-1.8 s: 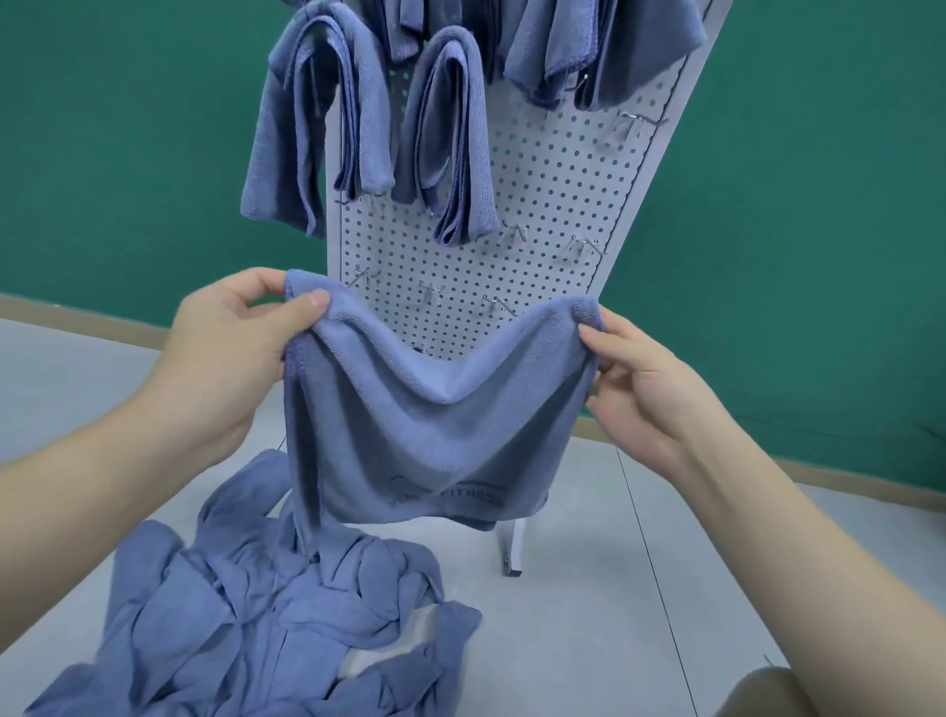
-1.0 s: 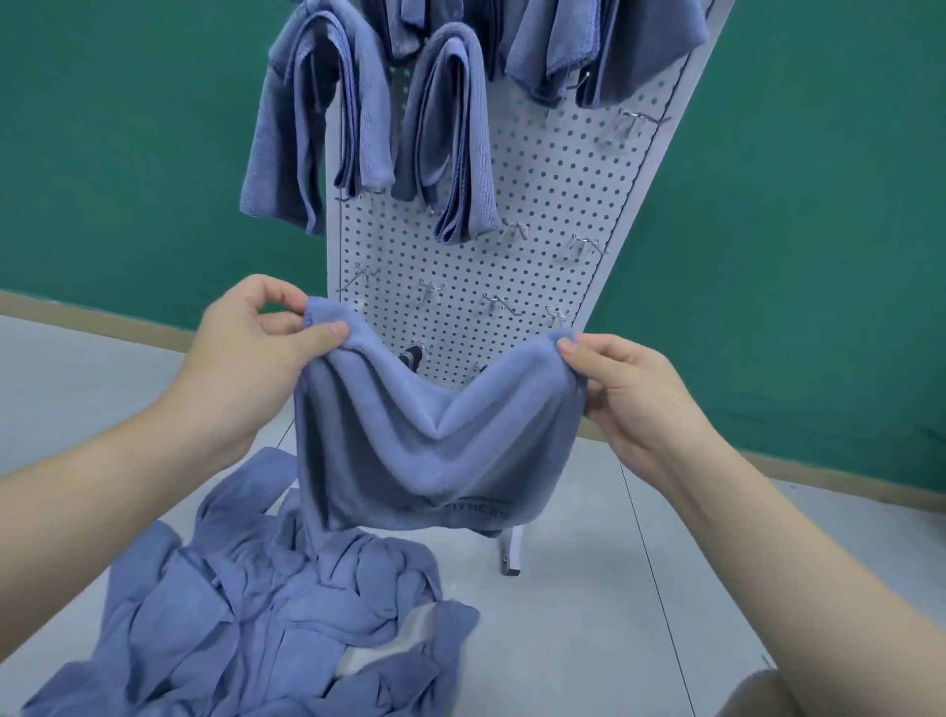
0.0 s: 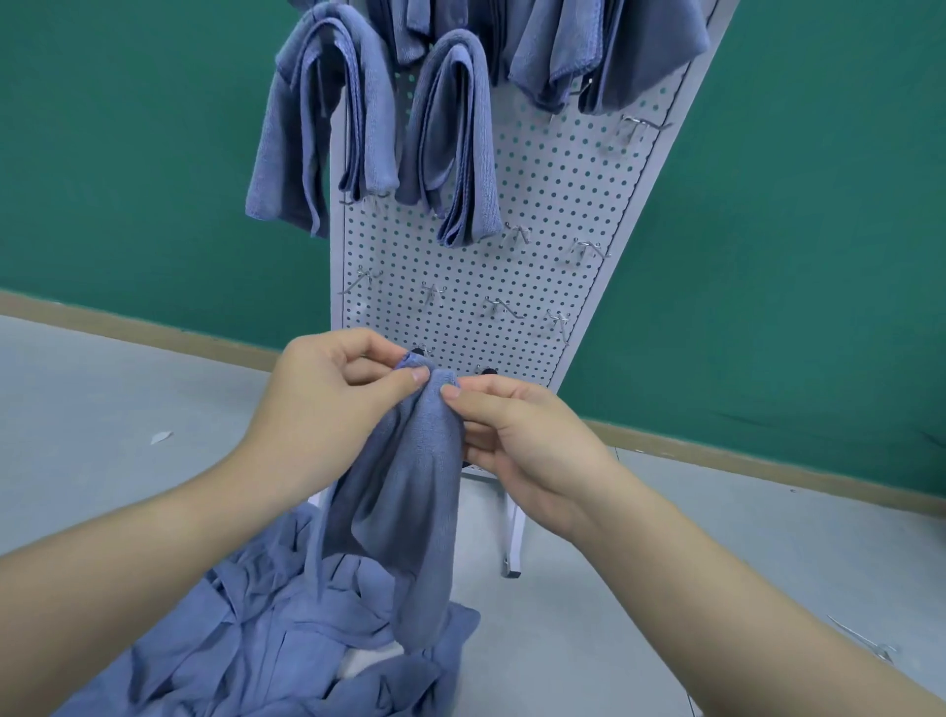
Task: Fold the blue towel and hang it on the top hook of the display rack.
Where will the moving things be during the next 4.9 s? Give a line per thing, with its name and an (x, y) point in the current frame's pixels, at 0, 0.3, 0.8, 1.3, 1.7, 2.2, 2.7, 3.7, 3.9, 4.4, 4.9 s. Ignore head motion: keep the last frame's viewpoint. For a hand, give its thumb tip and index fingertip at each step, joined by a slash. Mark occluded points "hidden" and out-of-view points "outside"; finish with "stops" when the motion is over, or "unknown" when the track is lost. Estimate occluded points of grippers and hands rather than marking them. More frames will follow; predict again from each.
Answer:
blue towel: (406, 488) (398, 517) (399, 472) (413, 525) (428, 495) (435, 508) (420, 472) (462, 453) (471, 466) (468, 468) (502, 470)
left hand: (420, 371)/(415, 375) (440, 388)/(453, 376) (377, 336)/(386, 341) (431, 375)/(445, 360) (448, 386)/(487, 369) (456, 408)/(446, 417) (442, 380)/(440, 394) (429, 397)/(475, 365) (429, 389)/(486, 369) (447, 373)/(463, 382) (477, 452)/(458, 474)
right hand: (442, 397)/(433, 397) (439, 401)/(446, 396) (464, 374)/(469, 378) (432, 393)/(431, 392) (476, 366)/(472, 379) (458, 339)/(450, 385) (450, 360)/(438, 376) (542, 305)/(517, 319) (541, 304)/(527, 317) (542, 308)/(521, 320) (523, 320)/(521, 340)

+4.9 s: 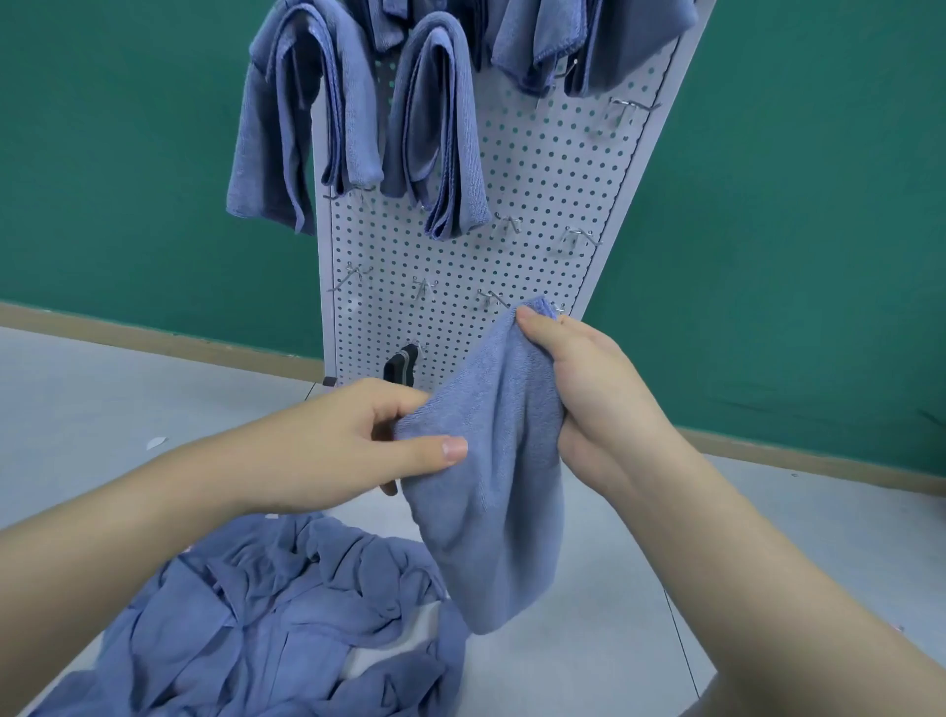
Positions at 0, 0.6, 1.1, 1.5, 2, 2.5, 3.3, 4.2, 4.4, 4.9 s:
blue towel: (495, 466) (481, 467) (487, 478) (474, 483) (442, 459) (420, 457) (376, 439) (373, 436) (382, 474) (436, 414)
left hand: (468, 447)/(450, 471) (457, 436)/(450, 451) (476, 462)/(458, 477) (477, 439)/(449, 452) (413, 334)/(393, 292) (432, 383)/(409, 347) (377, 363)/(351, 379) (384, 330)/(378, 325) (407, 353)/(422, 344) (447, 358)/(442, 332)
right hand: (513, 311)/(511, 332) (506, 312)/(503, 330) (490, 322)/(493, 343) (505, 314)/(508, 337) (491, 294)/(466, 312) (451, 343)/(436, 352) (394, 372)/(403, 418) (412, 379)/(441, 418) (394, 390)/(390, 402) (452, 341)/(472, 374)

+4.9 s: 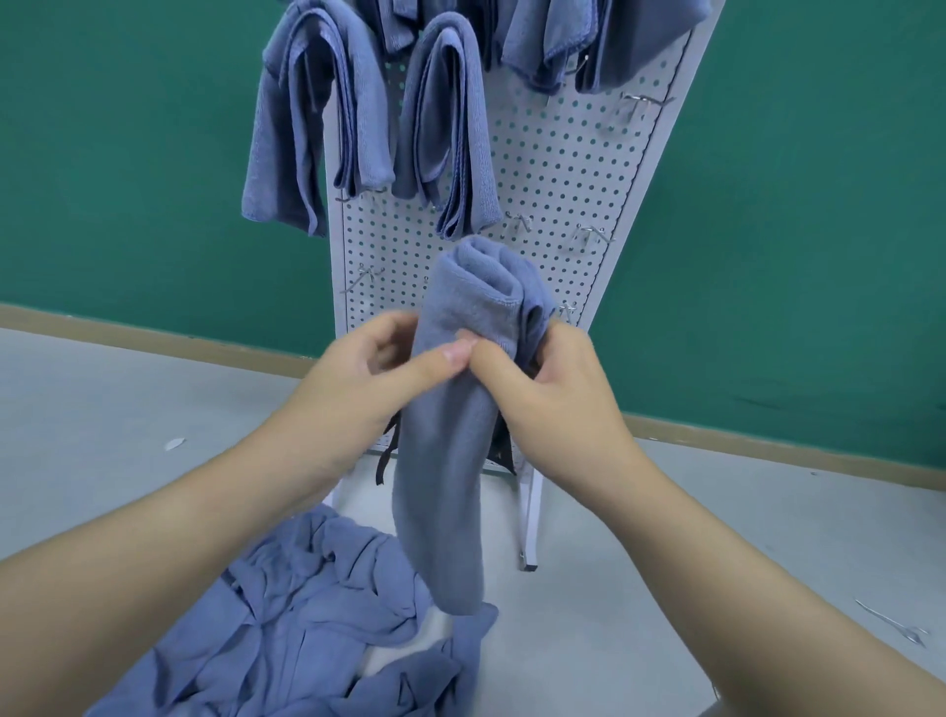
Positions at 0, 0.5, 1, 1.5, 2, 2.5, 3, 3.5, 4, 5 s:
blue towel: (451, 414) (487, 405) (502, 424) (496, 398) (472, 406) (483, 411) (480, 435) (437, 426) (475, 416) (578, 81)
left hand: (463, 358)/(456, 331) (504, 439)/(486, 434) (512, 462)/(520, 452) (514, 440)/(493, 389) (451, 404)/(453, 382) (471, 392)/(484, 407) (476, 409)/(502, 416) (434, 381)/(475, 370) (499, 326)/(489, 307) outside/(544, 16)
right hand: (466, 341)/(487, 374) (585, 273)/(567, 259) (610, 263)/(584, 254) (490, 310)/(506, 322) (448, 346)/(450, 364) (550, 282)/(529, 291) (544, 336)/(528, 345) (524, 413)/(548, 293) (548, 372)/(528, 295) (648, 6)/(654, 18)

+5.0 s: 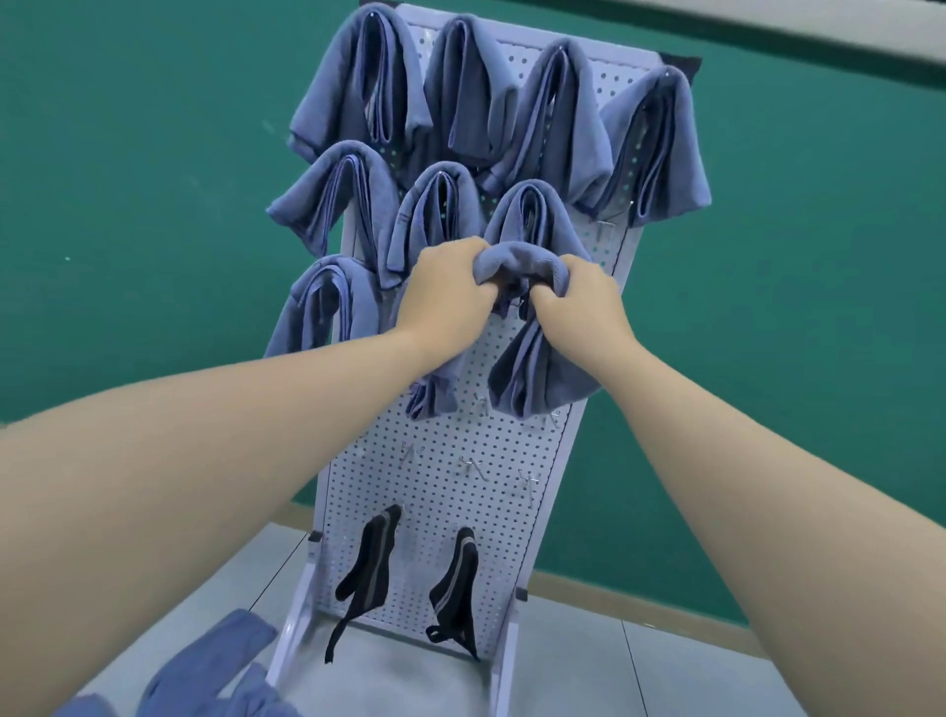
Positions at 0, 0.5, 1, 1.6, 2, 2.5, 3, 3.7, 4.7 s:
blue towel: (514, 318) (497, 357) (485, 368) stops
blue towel: hidden hidden hidden outside outside (285, 710) (324, 537) outside (370, 587)
left hand: (482, 276)/(476, 290) (472, 328)/(473, 334) (436, 430)/(437, 443) outside outside (256, 712)/(283, 620) (332, 535)/(307, 530) (304, 532)/(336, 534) (365, 505)/(376, 500)
right hand: (550, 285)/(551, 296) (528, 338)/(519, 335) (491, 403)/(497, 389) (317, 697)/(312, 666) outside (300, 646)/(300, 654) (391, 424)/(401, 442) (330, 625)/(326, 598) (388, 516)/(385, 515)

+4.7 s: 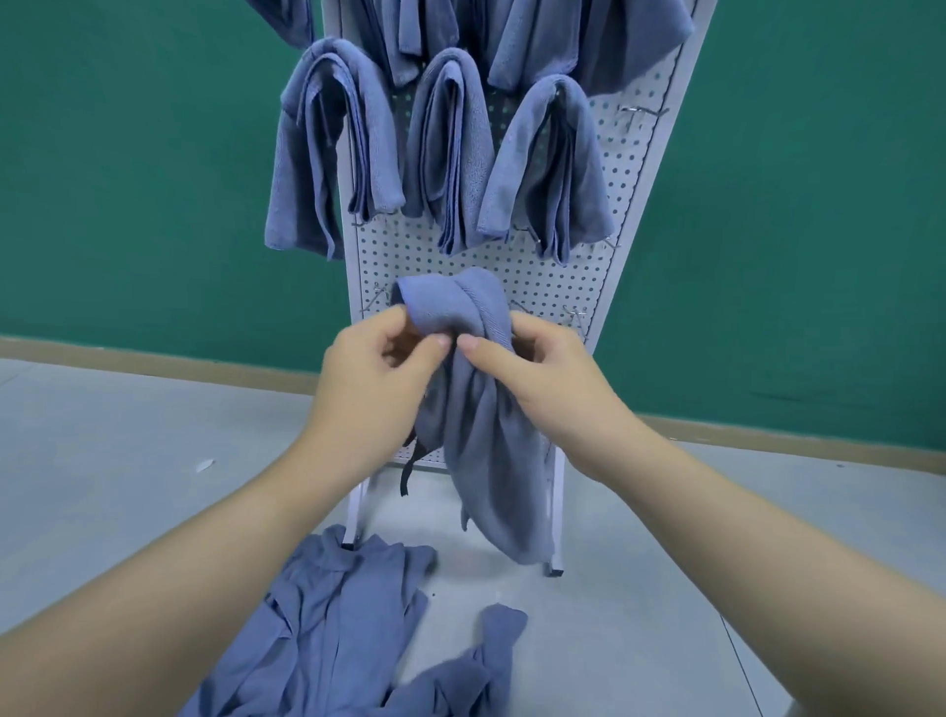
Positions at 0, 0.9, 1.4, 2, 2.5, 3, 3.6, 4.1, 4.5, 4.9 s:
blue towel: (480, 407) (462, 437) (443, 489) (475, 471) (454, 475) (463, 470) (474, 450) (486, 438) (463, 421) (460, 410)
left hand: (444, 335)/(454, 329) (346, 316)/(351, 339) (460, 367)/(465, 356) (495, 382)/(465, 424) (471, 360)/(462, 387) (449, 374)/(455, 384) (400, 347)/(397, 384) (362, 336)/(375, 342) (332, 298)/(313, 331) (349, 311)/(367, 288)
right hand: (470, 345)/(463, 346) (534, 359)/(513, 365) (456, 369)/(475, 406) (473, 379)/(461, 387) (478, 364)/(471, 389) (477, 419)/(479, 434) (593, 332)/(589, 352) (623, 306)/(622, 326) (597, 329)/(607, 357) (601, 305)/(575, 310)

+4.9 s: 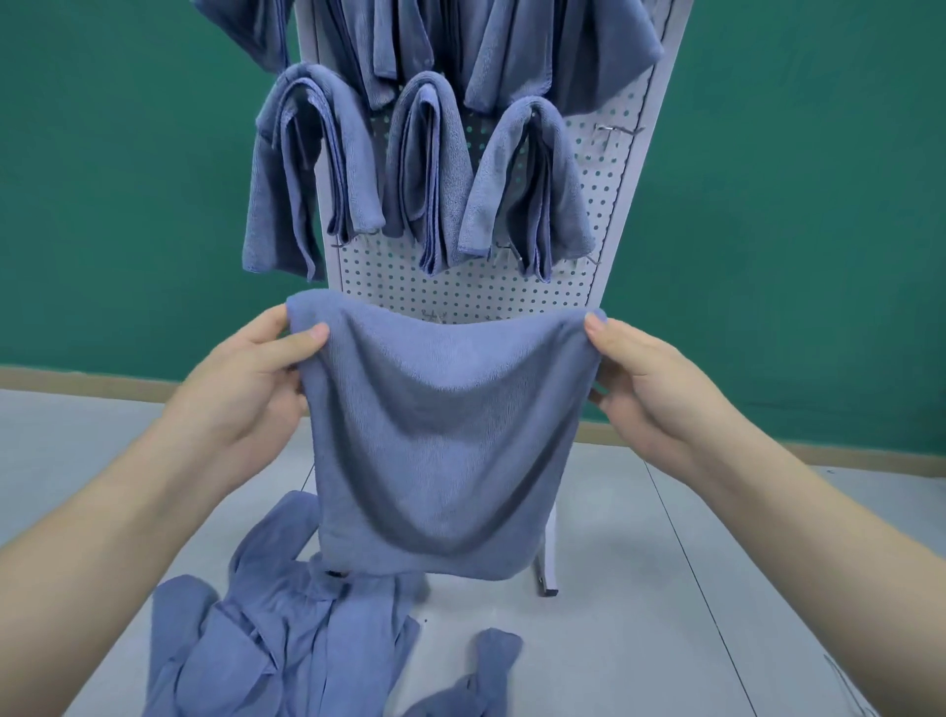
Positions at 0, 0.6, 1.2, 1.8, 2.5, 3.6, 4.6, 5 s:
blue towel: (440, 436) (439, 425) (438, 413) (437, 434) (428, 515) (387, 573) (400, 505) (399, 455)
left hand: (326, 335)/(345, 311) (278, 299)/(292, 326) (321, 337)/(329, 299) (294, 306)/(295, 322) (356, 408)/(357, 417) (402, 401)/(452, 369) (415, 358)/(424, 390) (387, 362)/(382, 377)
right hand: (582, 323)/(557, 329) (591, 314)/(560, 308) (607, 304)/(569, 317) (597, 320)/(576, 328) (504, 436)/(503, 437) (405, 386)/(400, 407) (432, 319)/(403, 366) (408, 351)/(398, 360)

